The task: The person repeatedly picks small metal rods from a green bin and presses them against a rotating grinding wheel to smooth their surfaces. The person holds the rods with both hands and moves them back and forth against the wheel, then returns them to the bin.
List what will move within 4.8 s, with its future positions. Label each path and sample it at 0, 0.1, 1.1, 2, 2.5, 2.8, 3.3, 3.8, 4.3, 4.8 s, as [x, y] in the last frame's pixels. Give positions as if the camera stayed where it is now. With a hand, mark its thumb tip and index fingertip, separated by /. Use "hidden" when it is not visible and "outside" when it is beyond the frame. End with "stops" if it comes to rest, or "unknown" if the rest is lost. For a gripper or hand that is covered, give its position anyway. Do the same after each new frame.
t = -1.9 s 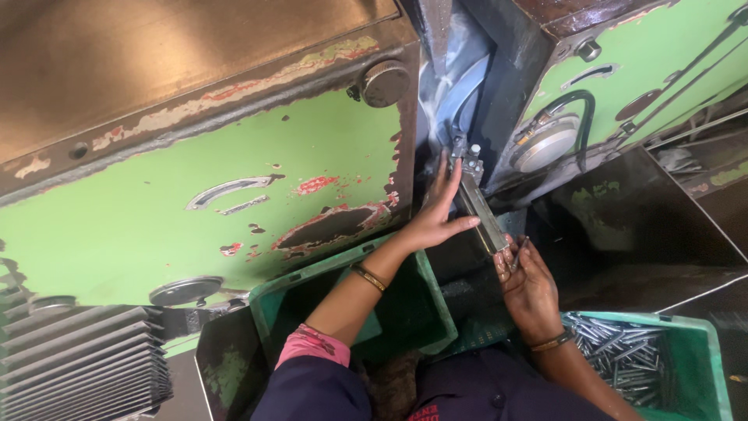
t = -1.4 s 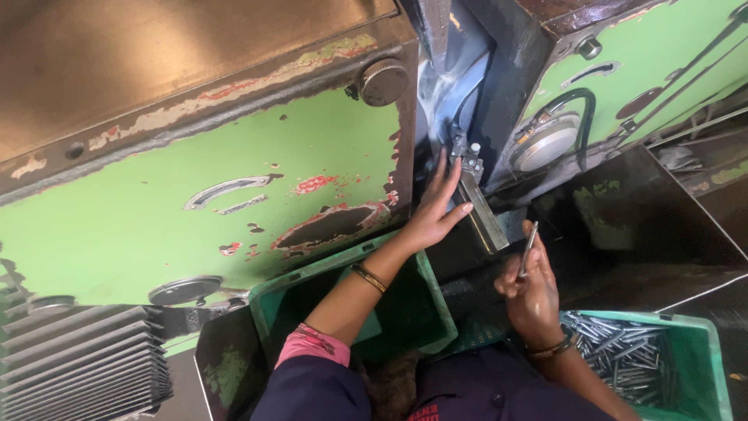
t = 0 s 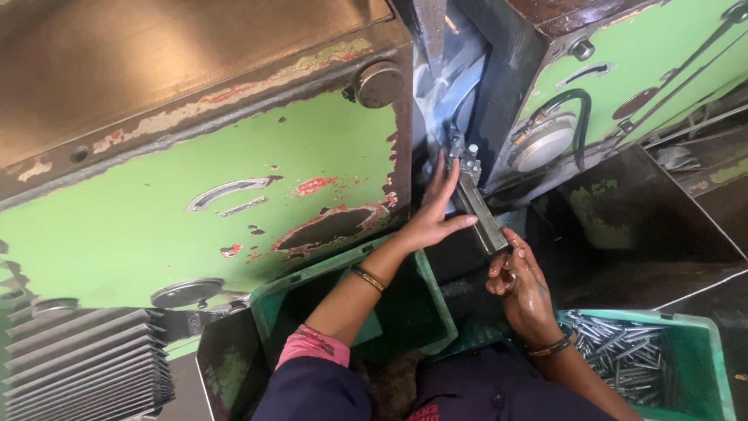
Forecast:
bunch of small steel rods: hidden hidden hidden hidden hidden hidden hidden hidden [574, 344] [617, 347]
left hand: [476, 222]/[456, 158] [475, 217]/[457, 158] [456, 193]/[450, 152] [456, 191]/[445, 152] [464, 190]/[452, 151] stops
right hand: [522, 249]/[503, 231] [523, 248]/[504, 231] [551, 329]/[523, 291] [548, 377]/[588, 348] [552, 361]/[593, 351] [550, 361]/[588, 347] [552, 358]/[581, 344] [556, 352]/[577, 341] [561, 347]/[576, 329] [612, 343]/[603, 334]

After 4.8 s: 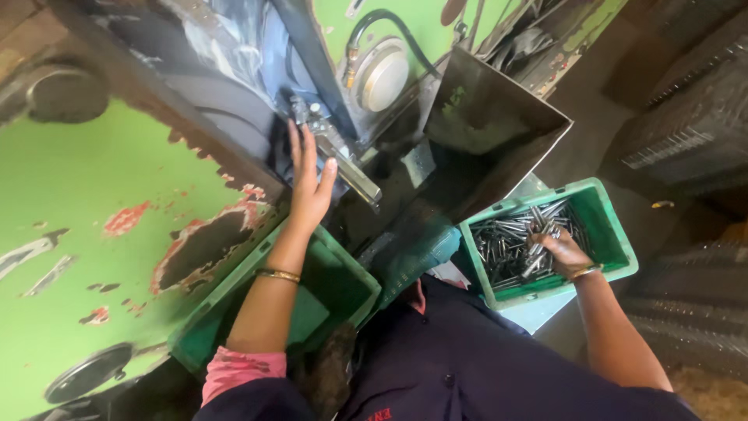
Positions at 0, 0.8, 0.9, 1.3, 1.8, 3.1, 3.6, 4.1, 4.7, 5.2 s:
bunch of small steel rods: [541, 239] [522, 246] [519, 238] [541, 261] [455, 247] [415, 199] [398, 211] [407, 203] [413, 196] [405, 203]
left hand: [332, 160]/[306, 124] [332, 161]/[306, 125] [333, 162]/[307, 126] [334, 162]/[305, 127] [338, 166]/[303, 130] [342, 185]/[304, 141] [364, 208]/[297, 139] [334, 172]/[303, 137] [347, 186]/[305, 138] [339, 179]/[304, 137]
right hand: [535, 237]/[527, 233] [509, 244]/[509, 245] [506, 230]/[505, 232] [519, 274]/[535, 276] [453, 258]/[439, 240] [411, 190]/[409, 187] [385, 210]/[384, 202] [404, 186]/[395, 181] [406, 188]/[405, 177] [402, 208]/[387, 186]

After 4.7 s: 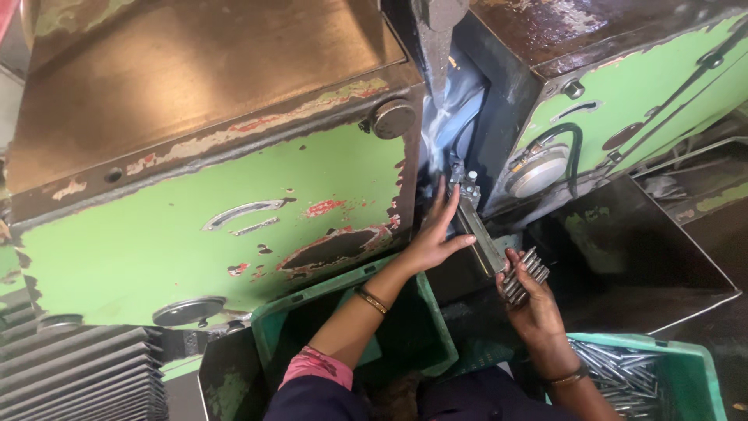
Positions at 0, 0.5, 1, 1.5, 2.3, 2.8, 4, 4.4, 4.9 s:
bunch of small steel rods: [525, 277] [525, 283] [513, 283] [516, 282] [520, 279] [517, 278] [528, 281] [526, 277] [514, 289]
left hand: [474, 241]/[457, 184] [472, 233]/[458, 183] [481, 272]/[454, 184] [481, 271]/[454, 184] [480, 255]/[456, 182] [481, 263]/[454, 184] [475, 242]/[457, 185] [470, 230]/[456, 183] [482, 260]/[455, 183]
right hand: [523, 267]/[523, 256] [524, 286]/[509, 258] [501, 281]/[499, 263] [501, 281]/[501, 261] [513, 277]/[506, 260] [509, 273]/[500, 261] [530, 264]/[523, 255] [521, 278]/[518, 251] [513, 272]/[495, 267]

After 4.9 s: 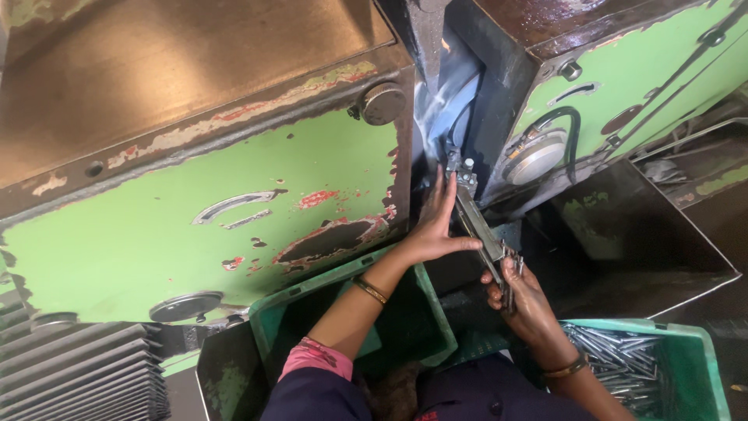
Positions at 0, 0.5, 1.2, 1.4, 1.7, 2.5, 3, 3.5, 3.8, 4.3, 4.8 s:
bunch of small steel rods: [512, 276] [516, 269] [521, 269] [521, 265] [513, 270] [520, 269] [522, 270] [512, 271] [512, 275] [519, 269] [526, 268]
left hand: [479, 249]/[450, 171] [480, 244]/[450, 173] [469, 223]/[452, 172] [468, 219]/[452, 170] [479, 257]/[448, 170] [479, 257]/[449, 172] [471, 227]/[453, 173] [477, 248]/[450, 170] [480, 255]/[449, 172] [479, 249]/[450, 174] [472, 228]/[452, 172]
right hand: [510, 260]/[492, 255] [513, 258]/[508, 241] [526, 254]/[508, 242] [521, 265]/[505, 238] [503, 268]/[494, 240] [518, 255]/[517, 238] [528, 252]/[517, 245] [509, 276]/[498, 243] [506, 263]/[493, 245] [514, 257]/[514, 236] [540, 250]/[524, 247]

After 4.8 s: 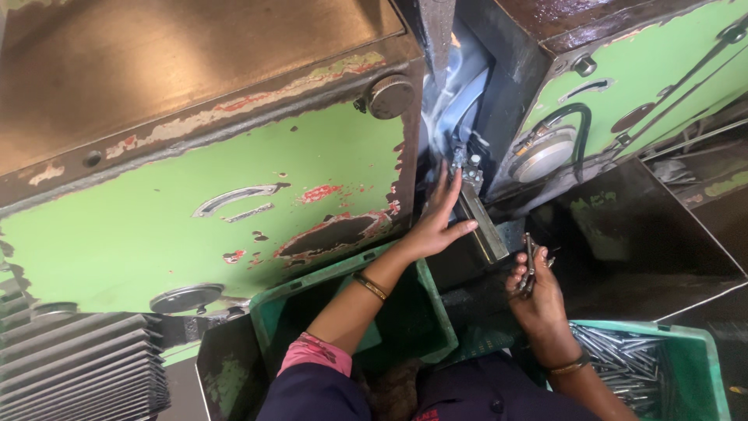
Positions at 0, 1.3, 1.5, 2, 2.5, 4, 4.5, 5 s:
bunch of small steel rods: [529, 265] [522, 264] [524, 270] [522, 270] [520, 268] [513, 253] [506, 265] [517, 268]
left hand: [476, 225]/[457, 168] [479, 229]/[456, 168] [483, 253]/[453, 168] [474, 222]/[459, 169] [482, 250]/[454, 168] [472, 217]/[454, 166] [481, 248]/[451, 165] [480, 246]/[450, 170]
right hand: [544, 248]/[528, 245] [517, 256]/[510, 238] [521, 257]/[515, 241] [523, 255]/[510, 260] [503, 268]/[504, 268] [517, 262]/[509, 240] [506, 252]/[495, 241] [522, 261]/[518, 246]

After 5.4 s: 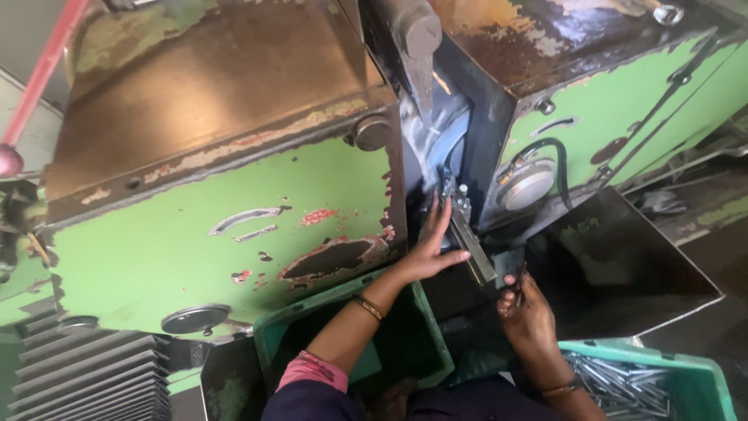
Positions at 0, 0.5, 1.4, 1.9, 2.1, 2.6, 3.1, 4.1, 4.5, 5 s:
bunch of small steel rods: [519, 288] [498, 278] [501, 286] [513, 271] [510, 270] [478, 280] hidden hidden hidden hidden
left hand: [469, 257]/[447, 196] [458, 242]/[443, 197] [460, 238]/[443, 196] [467, 256]/[445, 195] [463, 250]/[444, 196] [469, 271]/[440, 194] [459, 239]/[442, 195] [464, 239]/[448, 192] [459, 233]/[450, 194] [450, 232]/[438, 196]
right hand: [527, 275]/[516, 273] [501, 287]/[491, 257] [507, 281]/[501, 263] [519, 276]/[507, 260] [519, 276]/[502, 258] [486, 290]/[488, 260] [505, 280]/[493, 261] [508, 279]/[497, 265] [516, 286]/[514, 267] [579, 372]/[593, 357]

